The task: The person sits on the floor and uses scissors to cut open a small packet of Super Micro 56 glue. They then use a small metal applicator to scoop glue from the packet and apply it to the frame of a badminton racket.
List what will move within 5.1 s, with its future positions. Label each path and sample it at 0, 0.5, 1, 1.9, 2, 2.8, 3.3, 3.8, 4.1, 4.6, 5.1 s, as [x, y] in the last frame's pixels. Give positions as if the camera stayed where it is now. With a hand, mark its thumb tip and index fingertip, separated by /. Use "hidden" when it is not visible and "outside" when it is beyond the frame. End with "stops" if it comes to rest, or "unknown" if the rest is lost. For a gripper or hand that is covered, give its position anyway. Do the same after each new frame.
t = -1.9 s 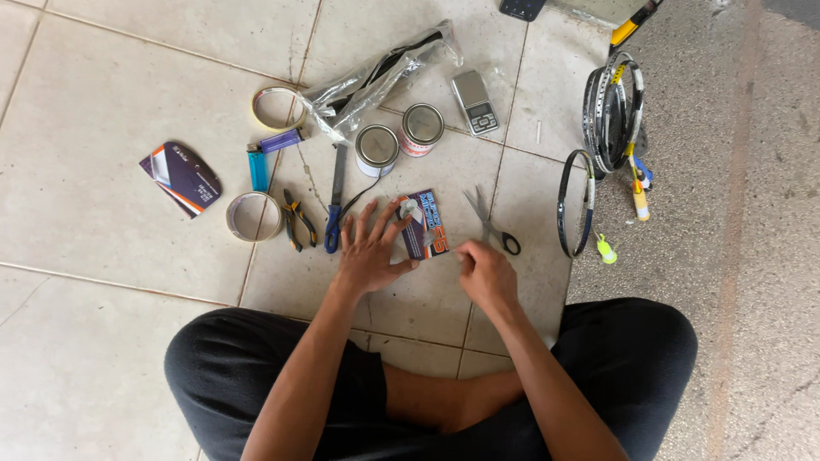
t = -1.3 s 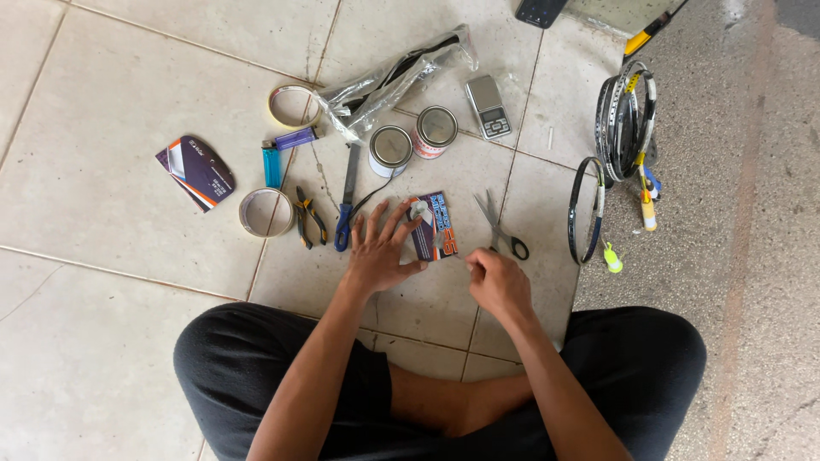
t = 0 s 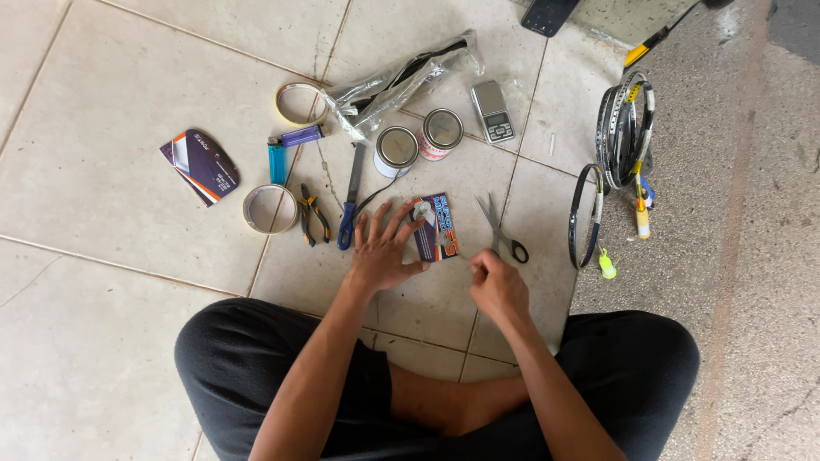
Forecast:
purple Super Micro 56 card: [433, 228] [433, 229] [440, 215] [442, 239] [440, 240] [440, 238] [440, 244] [444, 247] [434, 235] stops
thin metal applicator stick: [463, 257] [463, 255] [483, 240] [475, 256] [476, 252] [469, 256] [470, 253] [475, 261] [469, 260] [480, 243] [476, 248]
left hand: [427, 267]/[422, 223] [427, 262]/[417, 201] [443, 234]/[437, 227] [453, 256]/[449, 242] [453, 257]/[449, 240] [454, 254]/[450, 240] [457, 259]/[456, 250] [459, 263]/[461, 258] [440, 250]/[448, 252] [424, 243]/[438, 250] [425, 242]/[439, 247]
right hand: [479, 272]/[473, 267] [479, 270]/[471, 263] [501, 257]/[495, 249] [491, 263]/[490, 289] [493, 258]/[492, 285] [482, 265]/[493, 282] [483, 264]/[491, 285] [483, 263]/[478, 294] [482, 269]/[476, 289] [508, 258]/[489, 249] [505, 268]/[486, 262]

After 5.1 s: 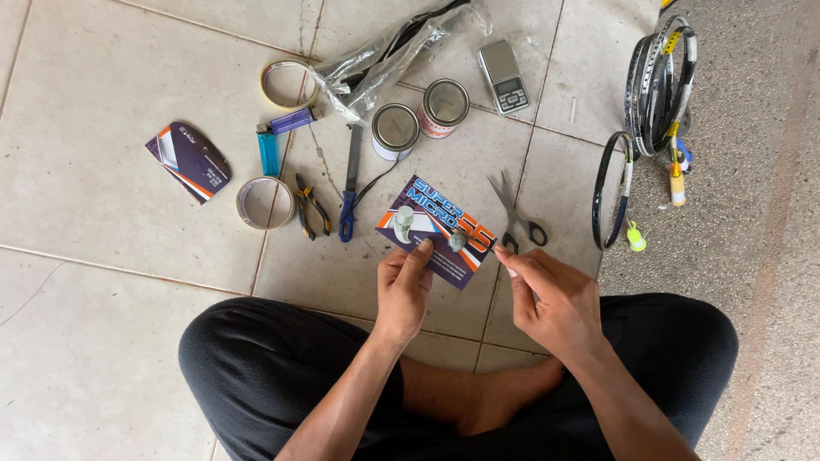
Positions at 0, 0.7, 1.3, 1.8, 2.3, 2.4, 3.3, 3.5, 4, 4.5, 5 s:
thin metal applicator stick: [486, 242] [487, 249] [481, 249] [484, 261] [493, 234] [490, 230] [474, 239] [476, 236] [465, 241] [468, 242] [474, 244]
left hand: [428, 237]/[444, 242] [430, 227]/[451, 241] [434, 229]/[453, 247] [437, 234]/[452, 256] [431, 231]/[444, 228] [434, 235]/[441, 223] [450, 242]/[453, 225] [449, 238]/[454, 226] [450, 230]/[460, 228] [454, 243]/[458, 233] [460, 245]/[463, 231]
right hand: [519, 263]/[497, 257] [520, 257]/[503, 254] [516, 259]/[493, 257] [509, 271]/[490, 271] [516, 259]/[504, 243] [514, 259]/[500, 241] [498, 265]/[484, 256] [503, 265]/[487, 253] [496, 265]/[479, 253] [489, 259]/[477, 258] [484, 267]/[471, 263]

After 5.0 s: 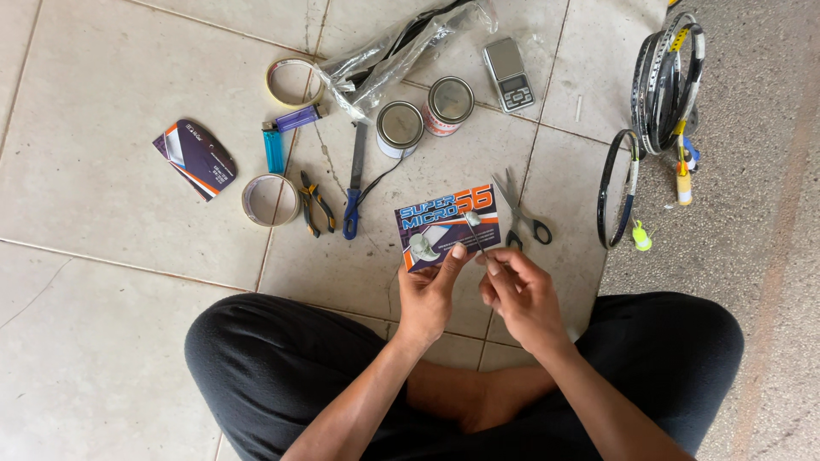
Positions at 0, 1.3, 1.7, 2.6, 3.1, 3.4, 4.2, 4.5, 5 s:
purple Super Micro 56 card: [448, 227] [439, 208] stops
thin metal applicator stick: [478, 241] [471, 231] [459, 231] [471, 229] stops
left hand: [464, 241]/[467, 228] [425, 246]/[425, 197] [426, 249]/[425, 198] [430, 247]/[426, 195] stops
right hand: [488, 264]/[475, 260] [500, 243]/[489, 236] [490, 241]/[479, 237] [495, 243]/[483, 236] [492, 243]/[483, 234] [494, 243]/[488, 237] [489, 245]/[483, 240] stops

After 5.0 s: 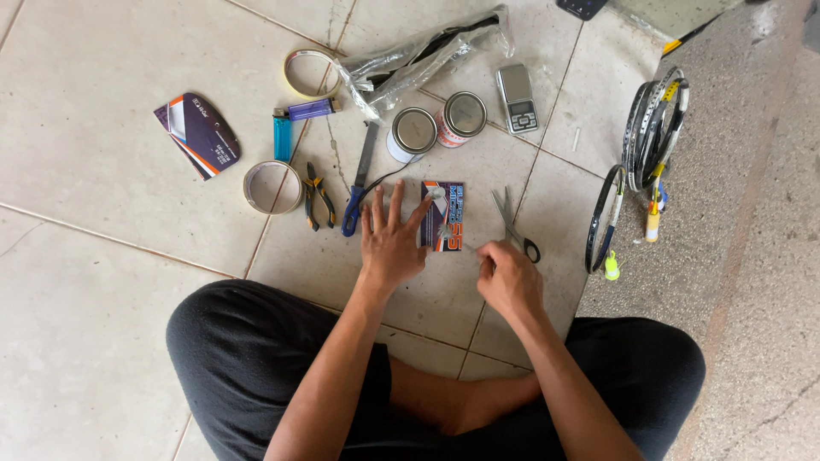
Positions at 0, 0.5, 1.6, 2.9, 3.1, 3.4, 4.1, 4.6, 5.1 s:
purple Super Micro 56 card: [441, 215] [441, 215] [441, 215] [441, 215] [441, 215] [441, 215] [441, 215] [442, 223] [456, 209]
thin metal applicator stick: [468, 247] [469, 244] [466, 251] [464, 251] [469, 253] [464, 253] [471, 251] [468, 249] [499, 222]
left hand: [430, 252]/[429, 201] [431, 252]/[430, 200] [430, 252]/[429, 201] [433, 253]/[430, 201] [434, 253]/[430, 201] [433, 252]/[428, 202] [435, 253]/[429, 201] [427, 224]/[411, 198] [449, 229]/[445, 212]
right hand: [487, 262]/[479, 257] [488, 261]/[483, 255] [482, 263]/[476, 257] [477, 259]/[473, 256] [485, 266]/[481, 261] [479, 267]/[473, 261] [490, 267]/[484, 261] [484, 264]/[478, 259] [521, 252]/[516, 242]

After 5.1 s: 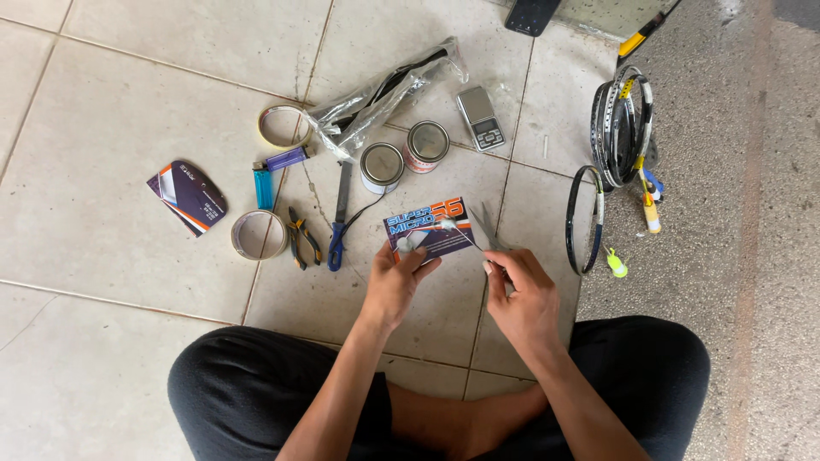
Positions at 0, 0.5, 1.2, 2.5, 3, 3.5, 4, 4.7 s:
purple Super Micro 56 card: [429, 230] [433, 239] [429, 237] [436, 240] [426, 240] [429, 249] [434, 249] [441, 247]
thin metal applicator stick: [468, 238] [463, 255] [456, 256] [456, 251] [466, 257] stops
left hand: [425, 250]/[421, 234] [438, 258]/[435, 242] [430, 254]/[430, 243] [442, 257]/[442, 241] [427, 256]/[429, 241] [433, 262]/[435, 249] [438, 263]/[443, 252] [435, 263]/[441, 255]
right hand: [494, 264]/[486, 255] [475, 266]/[471, 284] [472, 261]/[479, 283] [466, 261]/[455, 285] [484, 270]/[493, 273] [489, 264]/[498, 273] [485, 263]/[480, 290] [468, 268]/[468, 279]

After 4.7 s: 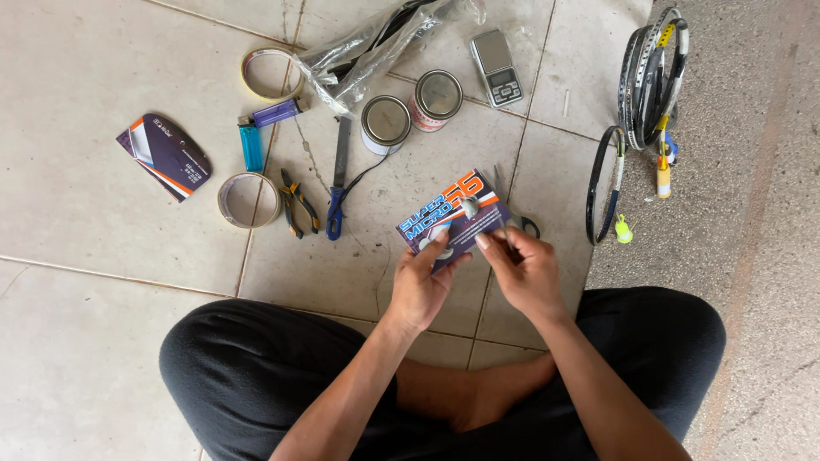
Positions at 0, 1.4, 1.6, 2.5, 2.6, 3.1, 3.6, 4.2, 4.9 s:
purple Super Micro 56 card: [451, 218] [464, 225] [465, 225] [452, 209] [456, 209] [460, 216] [454, 215] [452, 239] [449, 236]
thin metal applicator stick: [484, 230] [472, 229] [474, 227] [470, 232] [454, 240] [464, 232] [467, 237] [484, 214] [482, 213]
left hand: [446, 236]/[451, 226] [456, 245]/[460, 217] [455, 244]/[461, 216] [447, 238]/[452, 220] [445, 247]/[450, 229] [454, 252]/[464, 236] [442, 233]/[454, 220] [433, 235]/[453, 214] [431, 229]/[451, 210]
right hand: [480, 241]/[481, 253] [485, 237]/[484, 260] [487, 233]/[484, 262] [487, 244]/[496, 252] [464, 249]/[477, 261] [471, 250]/[478, 269] [485, 247]/[476, 270] [515, 227]/[501, 223] [520, 229]/[500, 223]

